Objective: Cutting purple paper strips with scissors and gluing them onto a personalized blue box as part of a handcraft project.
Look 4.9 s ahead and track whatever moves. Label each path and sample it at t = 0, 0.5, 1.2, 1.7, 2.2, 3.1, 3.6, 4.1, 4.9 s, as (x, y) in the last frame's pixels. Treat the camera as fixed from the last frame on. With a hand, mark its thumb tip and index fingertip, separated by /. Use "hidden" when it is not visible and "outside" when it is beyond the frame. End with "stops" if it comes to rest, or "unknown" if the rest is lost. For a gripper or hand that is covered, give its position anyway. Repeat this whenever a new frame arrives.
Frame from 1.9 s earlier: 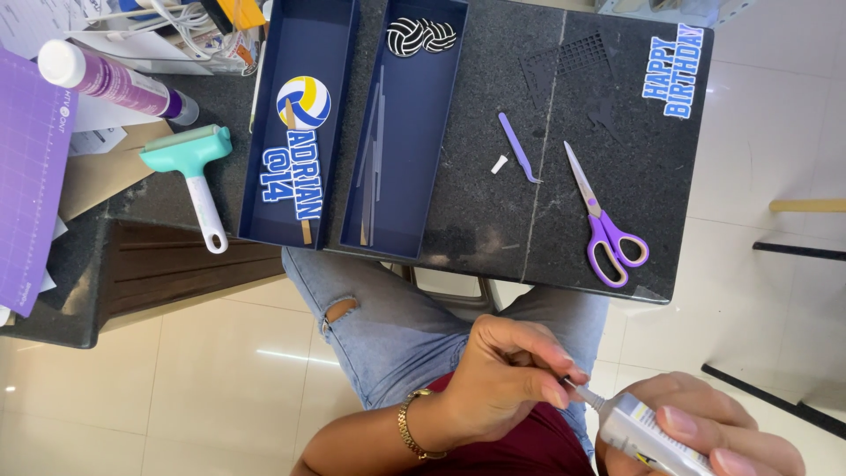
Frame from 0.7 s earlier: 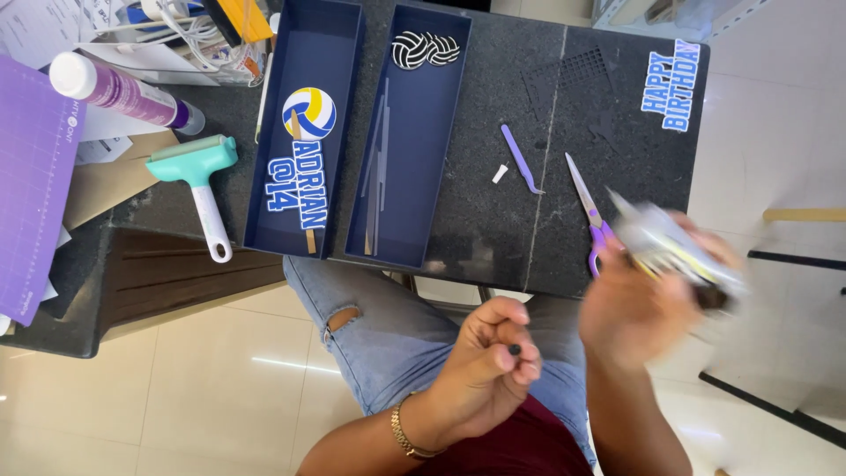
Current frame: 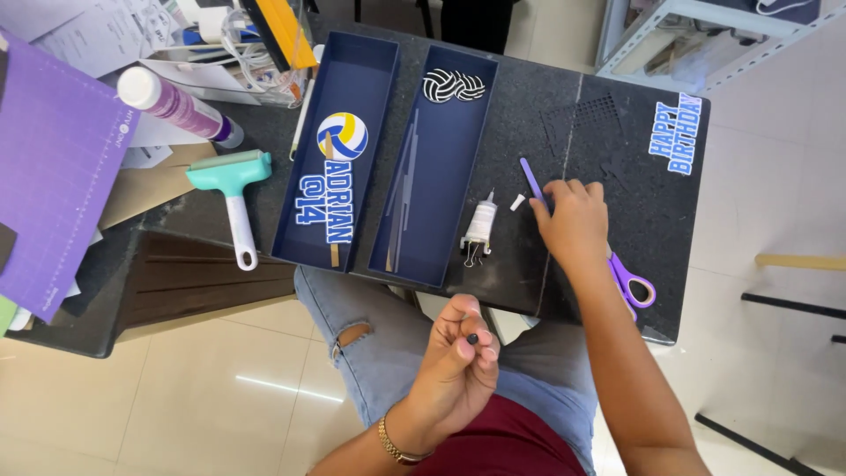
purple tweezers: (535, 188) (598, 184) (709, 409) (701, 415) (699, 416) outside outside outside (787, 369)
small black round cutout: (472, 338) (542, 394) hidden hidden hidden (545, 435) (536, 436) (537, 432) (700, 340)
left hand: (467, 347)/(474, 317) (552, 407)/(534, 380) (588, 396)/(615, 385) (583, 394)/(604, 373) (580, 390)/(603, 377) (543, 426)/(562, 444) (532, 444)/(554, 445) (532, 437)/(555, 439) (510, 292)/(516, 273)
right hand: (538, 200)/(547, 188) (583, 208)/(592, 190) (672, 384)/(707, 389) (657, 379)/(697, 394) (660, 380)/(698, 399) (593, 463)/(569, 470) (568, 464)/(565, 470) (558, 456)/(559, 467) (784, 372)/(805, 379)

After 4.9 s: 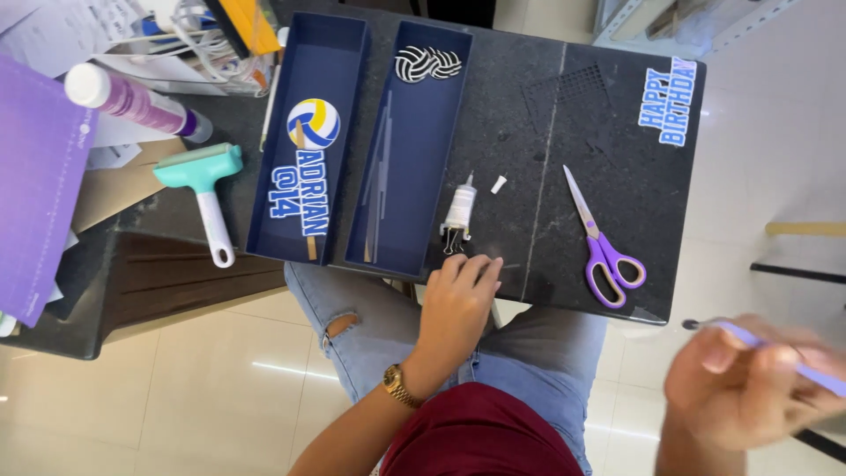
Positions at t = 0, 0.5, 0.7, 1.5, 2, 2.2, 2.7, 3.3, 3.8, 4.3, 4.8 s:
purple tweezers: (780, 354) (682, 322) (681, 325) (697, 356) (752, 456) (742, 464) (737, 461) (735, 463) stops
small black round cutout: (690, 324) (635, 316) (630, 320) (623, 338) (660, 401) (663, 403) (659, 404) (654, 402) (654, 410) stops
left hand: (493, 278)/(498, 260) (511, 299)/(516, 291) (510, 301)/(517, 301) (576, 339)/(587, 333) (640, 396)/(633, 378) (653, 411)/(641, 390) (650, 419)/(636, 396) (647, 416)/(636, 396) (648, 432)/(641, 405) (643, 435)/(629, 404) (641, 435)/(629, 401)
right hand: (779, 356)/(800, 364) (675, 311)/(689, 322) (671, 313)/(687, 324) (685, 340)/(699, 352) (753, 449)/(773, 467) (722, 426)/(735, 464) (758, 453)/outside (737, 464)/outside (728, 466)/outside (730, 450)/outside (698, 428)/(752, 466)

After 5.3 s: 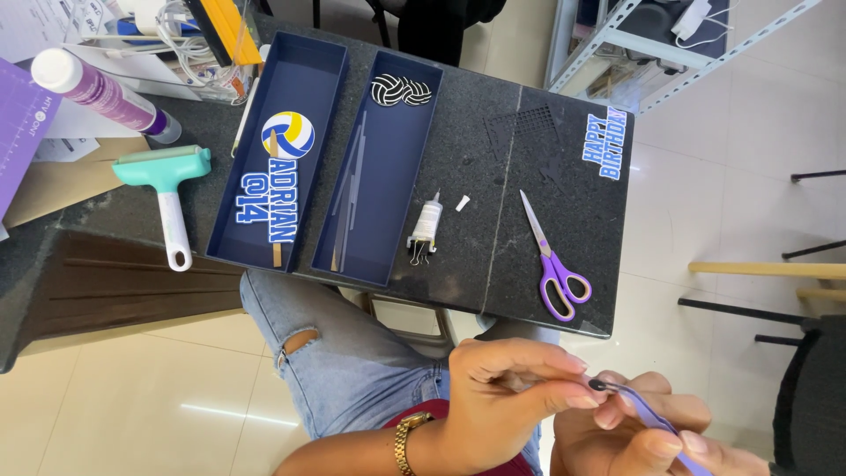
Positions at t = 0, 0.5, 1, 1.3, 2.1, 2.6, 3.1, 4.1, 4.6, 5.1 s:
purple tweezers: (662, 428) (658, 428) (660, 429) (668, 431) (607, 412) stops
small black round cutout: (596, 385) (595, 381) (595, 386) (590, 390) (548, 421) stops
left hand: (589, 398)/(576, 368) (587, 401)/(580, 371) (586, 398)/(575, 369) (585, 405)/(572, 369) (499, 474)/(507, 428) outside/(530, 373) (537, 407)/(524, 418) (537, 412)/(532, 420) (535, 408)/(527, 418) (534, 410)/(521, 416)
right hand: (652, 425)/(686, 445) (642, 424)/(682, 442) (650, 444)/(680, 452) (680, 467)/(677, 440) (563, 438)/(545, 434) (556, 420)/(559, 422) (551, 413)/(563, 430) (549, 416)/(559, 441) (549, 419)/(559, 435) (546, 417)/(553, 429)

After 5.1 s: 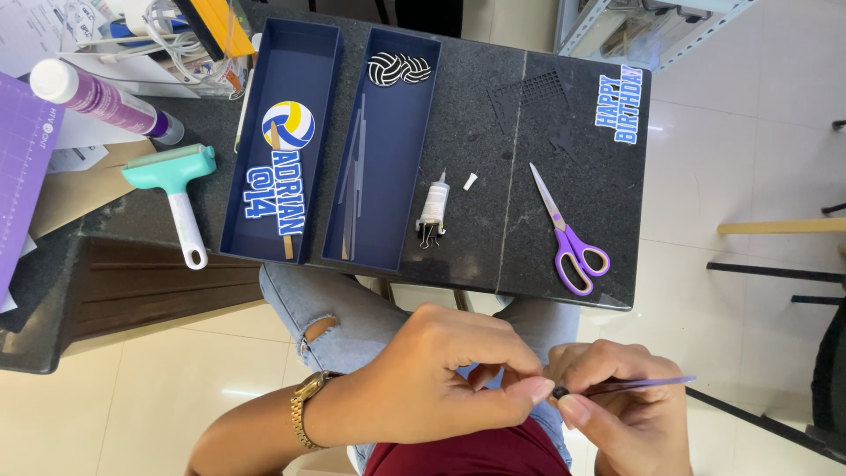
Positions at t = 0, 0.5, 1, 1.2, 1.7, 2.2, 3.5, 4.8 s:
purple tweezers: (627, 386) (625, 387) (624, 388) (624, 387) (620, 385) (609, 370) (600, 357) (595, 338)
small black round cutout: (559, 393) (559, 392) (557, 392) (556, 391) (558, 393) (551, 380) (524, 358) (540, 335)
left hand: (544, 389)/(531, 395) (543, 385)/(529, 393) (544, 387)/(532, 394) (542, 385)/(530, 393) (543, 388)/(529, 396) (537, 380)/(518, 391) (526, 372)/(521, 354) (545, 328)/(530, 342)
right hand: (558, 395)/(566, 406) (559, 400)/(568, 406) (559, 400)/(569, 407) (557, 398)/(566, 408) (560, 401)/(563, 403) (547, 386)/(548, 378) (533, 356)/(534, 357) (536, 332)/(544, 340)

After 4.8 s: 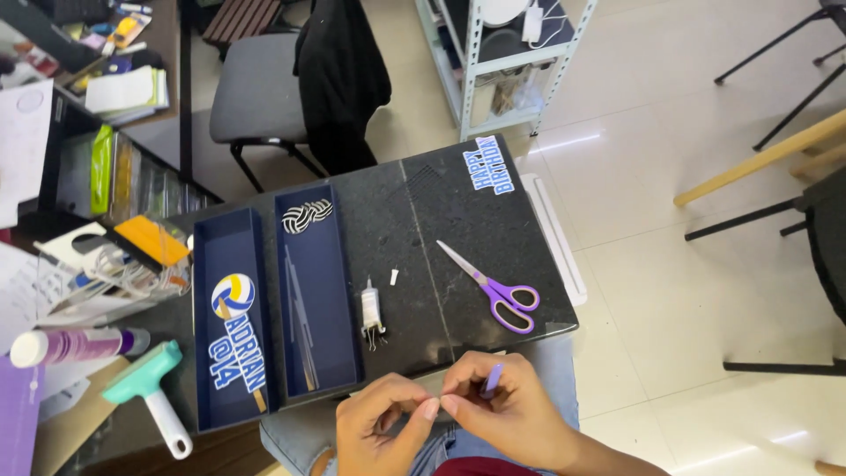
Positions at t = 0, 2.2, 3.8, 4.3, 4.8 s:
purple tweezers: (490, 382) (550, 375) hidden hidden (456, 333)
small black round cutout: (440, 399) (451, 381) hidden hidden hidden
left hand: (435, 393)/(433, 410) (446, 385)/(448, 384) (404, 399)/(415, 364) unknown
right hand: (440, 397)/(449, 402) (513, 352)/(533, 389) unknown

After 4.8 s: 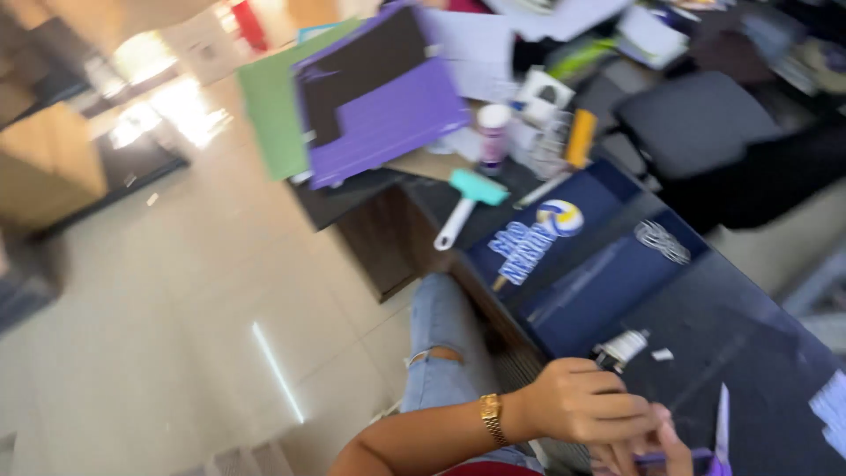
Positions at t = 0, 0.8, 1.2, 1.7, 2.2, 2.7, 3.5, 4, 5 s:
purple tweezers: (661, 456) outside outside outside outside outside outside outside outside
left hand: (651, 428)/(659, 415) outside outside outside outside outside outside outside outside
right hand: (660, 436)/(634, 447) outside/(681, 468) outside outside outside outside outside outside outside

